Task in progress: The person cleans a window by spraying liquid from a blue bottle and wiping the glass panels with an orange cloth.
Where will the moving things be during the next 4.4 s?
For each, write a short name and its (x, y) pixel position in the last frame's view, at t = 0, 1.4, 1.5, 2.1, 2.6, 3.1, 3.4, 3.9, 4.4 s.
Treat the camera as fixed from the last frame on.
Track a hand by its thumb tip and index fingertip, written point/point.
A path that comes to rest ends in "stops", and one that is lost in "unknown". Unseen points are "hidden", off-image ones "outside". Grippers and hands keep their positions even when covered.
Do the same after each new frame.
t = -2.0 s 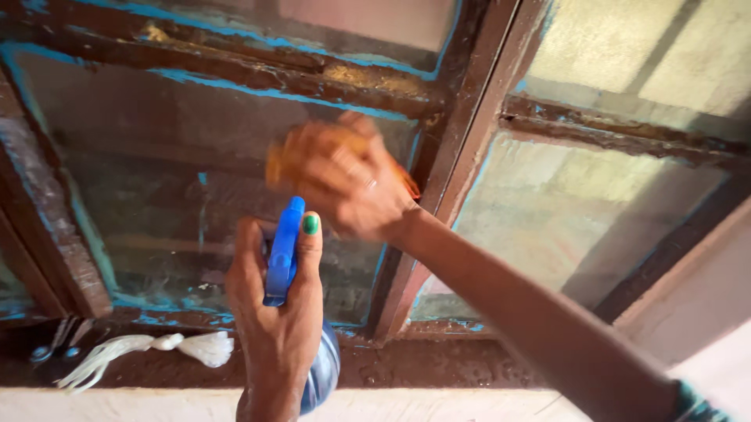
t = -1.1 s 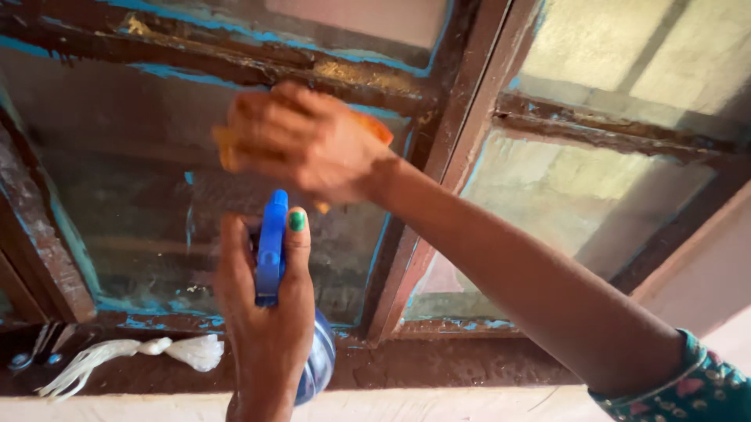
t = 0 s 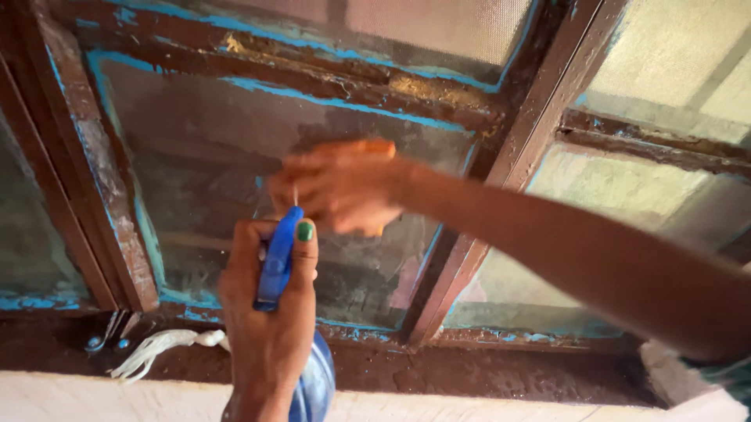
blue spray bottle: (272, 295) (150, 295) (151, 296) (158, 304) (210, 300) (266, 300) (289, 304) (315, 301) (342, 316)
orange cloth: (340, 182) (179, 101) (182, 104) (257, 180) (253, 177) (330, 188) (323, 178) (363, 160) (377, 248)
left hand: (306, 228)/(295, 244) (179, 213)/(163, 231) (178, 215)/(158, 230) (183, 231)/(166, 242) (234, 233)/(221, 245) (296, 235)/(276, 260) (321, 235)/(302, 247) (343, 241)/(324, 246) (376, 256)/(356, 262)
right hand: (356, 229)/(314, 219) (146, 147)/(91, 103) (143, 153)/(95, 110) (277, 226)/(214, 217) (228, 221)/(179, 191) (344, 234)/(283, 219) (300, 214)/(257, 180) (386, 230)/(319, 212) (344, 281)/(313, 251)

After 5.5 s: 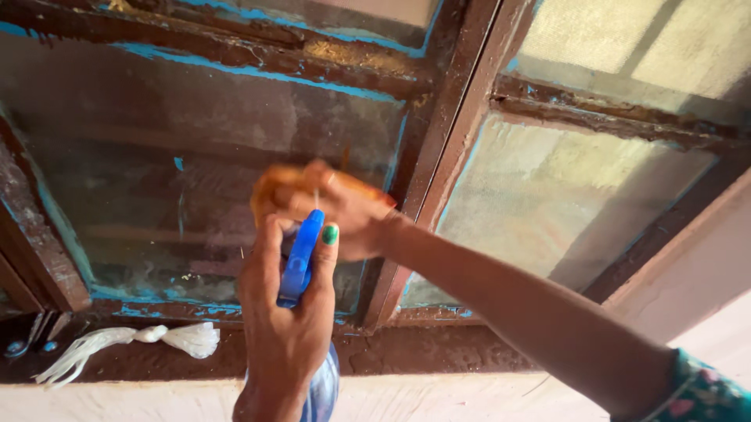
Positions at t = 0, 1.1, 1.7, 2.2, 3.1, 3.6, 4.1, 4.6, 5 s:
blue spray bottle: (292, 293) (276, 303) (249, 295) (228, 297) (151, 269) (137, 272) (179, 255) (205, 256) (160, 259)
orange cloth: (317, 199) (340, 140) (275, 134) (265, 171) (159, 147) (312, 135) (227, 117) (287, 124) (304, 142)
left hand: (330, 230)/(310, 243) (311, 237)/(290, 249) (287, 228)/(270, 243) (270, 224)/(255, 232) (182, 191)/(161, 199) (177, 197)/(161, 217) (217, 184)/(196, 199) (238, 181)/(214, 193) (200, 178)/(180, 201)
right hand: (295, 222)/(266, 223) (319, 173)/(280, 142) (242, 178)/(196, 119) (233, 222)/(216, 194) (138, 197)/(84, 151) (271, 162)/(274, 134) (187, 156)/(181, 102) (258, 172)/(253, 136) (272, 152)/(280, 113)

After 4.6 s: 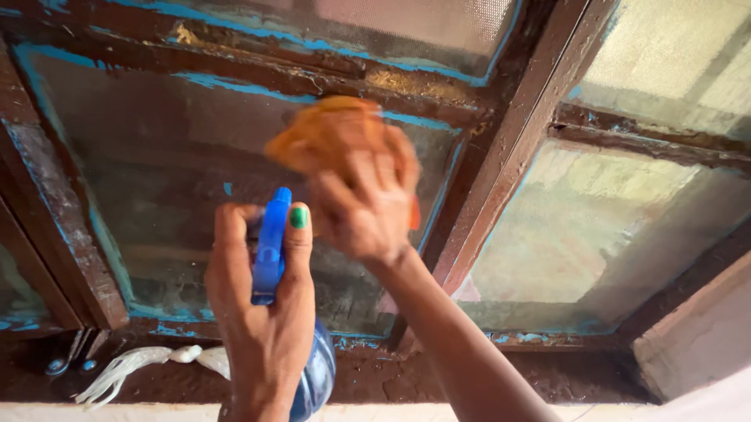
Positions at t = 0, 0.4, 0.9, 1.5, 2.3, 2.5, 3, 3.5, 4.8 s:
blue spray bottle: (268, 290) (223, 292) (152, 305) (66, 310) (6, 318) (34, 314) (57, 310) (117, 340) (219, 366)
orange cloth: (340, 150) (357, 167) (185, 135) (103, 81) (154, 220) (174, 205) (165, 165) (254, 248) (271, 173)
left hand: (301, 212)/(276, 224) (264, 210)/(242, 231) (194, 217)/(175, 236) (102, 221)/(78, 238) (53, 228)/(23, 240) (82, 226)/(63, 255) (93, 225)/(67, 240) (160, 258)/(140, 274) (263, 284)/(233, 294)
right hand: (309, 197)/(307, 162) (324, 177)/(336, 140) (155, 195)/(113, 132) (58, 128)/outside (125, 275)/(68, 232) (191, 257)/(85, 235) (139, 221)/(72, 171) (257, 303)/(221, 298) (274, 229)/(203, 200)

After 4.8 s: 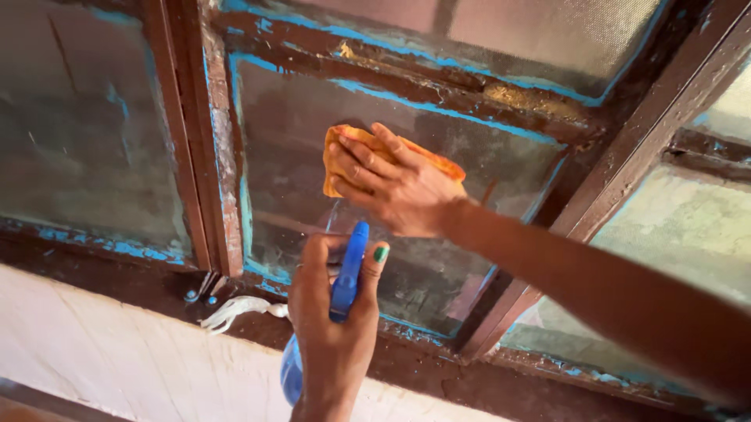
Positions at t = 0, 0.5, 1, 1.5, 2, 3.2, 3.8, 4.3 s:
blue spray bottle: (341, 305) (387, 338) (424, 361) (449, 395) (399, 383) (345, 386) (301, 366) (290, 359)
orange cloth: (387, 166) (433, 274) (442, 208) (441, 283) (387, 236) (335, 259) (324, 238) (291, 231)
left hand: (382, 249)/(357, 253) (427, 283)/(401, 295) (455, 304)/(422, 311) (474, 336)/(447, 336) (422, 324)/(397, 328) (365, 327)/(343, 327) (319, 309)/(297, 315) (307, 308)/(284, 308)
right hand: (381, 214)/(333, 180) (407, 311)/(374, 286) (431, 247)/(400, 220) (431, 331)/(391, 309) (390, 274)/(353, 253) (348, 295)/(321, 284) (339, 274)/(317, 267) (293, 266)/(278, 259)

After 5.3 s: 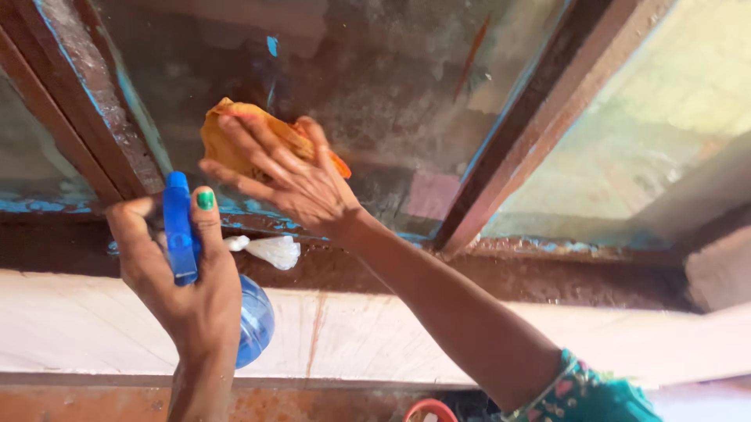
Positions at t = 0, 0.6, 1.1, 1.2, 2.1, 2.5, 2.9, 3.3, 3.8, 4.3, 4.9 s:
blue spray bottle: (187, 267) (152, 281) (187, 297) (199, 302) (214, 302) (186, 268) (167, 244) (146, 256) (154, 267) (141, 265) (111, 258)
orange cloth: (268, 147) (363, 173) (390, 191) (430, 200) (423, 188) (240, 146) (403, 198) (265, 165) (339, 192) (300, 164) (241, 161)
left hand: (202, 193)/(174, 208) (187, 216)/(153, 230) (218, 227)/(189, 237) (230, 231)/(199, 241) (247, 232)/(224, 243) (223, 208)/(184, 219) (197, 174)/(157, 197) (179, 182)/(141, 199) (178, 190)/(143, 209) (166, 191)/(134, 208) (130, 183)/(98, 201)
right hand: (261, 185)/(214, 167) (332, 198)/(361, 150) (364, 206)/(390, 178) (395, 215)/(437, 182) (377, 205)/(427, 166) (221, 180)/(197, 128) (363, 222)/(384, 176) (257, 188)/(256, 143) (319, 228)/(317, 201) (263, 189)/(262, 144) (225, 208)/(180, 171)

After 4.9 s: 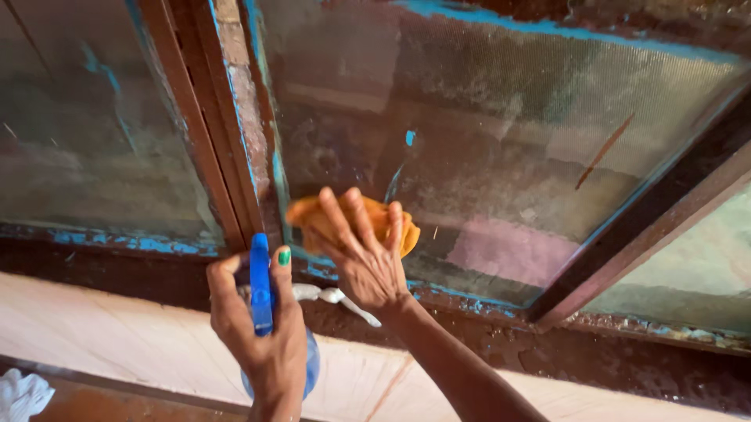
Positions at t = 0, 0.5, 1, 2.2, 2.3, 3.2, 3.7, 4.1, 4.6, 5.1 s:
blue spray bottle: (263, 318) (274, 322) (304, 323) (281, 308) (281, 304) (286, 236) (287, 247) (320, 272) (335, 287) (326, 270)
orange cloth: (352, 225) (324, 232) (410, 160) (352, 140) (350, 80) (312, 38) (340, 124) (395, 124) (489, 86) (404, 167)
left hand: (284, 253)/(257, 266) (296, 258)/(272, 269) (329, 256)/(305, 268) (314, 229)/(282, 243) (312, 225)/(283, 238) (317, 160)/(283, 170) (326, 171)/(292, 177) (362, 191)/(328, 196) (375, 204)/(340, 211) (360, 195)/(321, 198)
right hand: (334, 266)/(303, 232) (308, 268)/(279, 233) (377, 189)/(366, 147) (312, 184)/(292, 144) (311, 126)/(290, 78) (269, 76)/(244, 6) (303, 172)/(282, 118) (344, 166)/(325, 107) (425, 104)/(419, 56) (356, 198)/(337, 151)

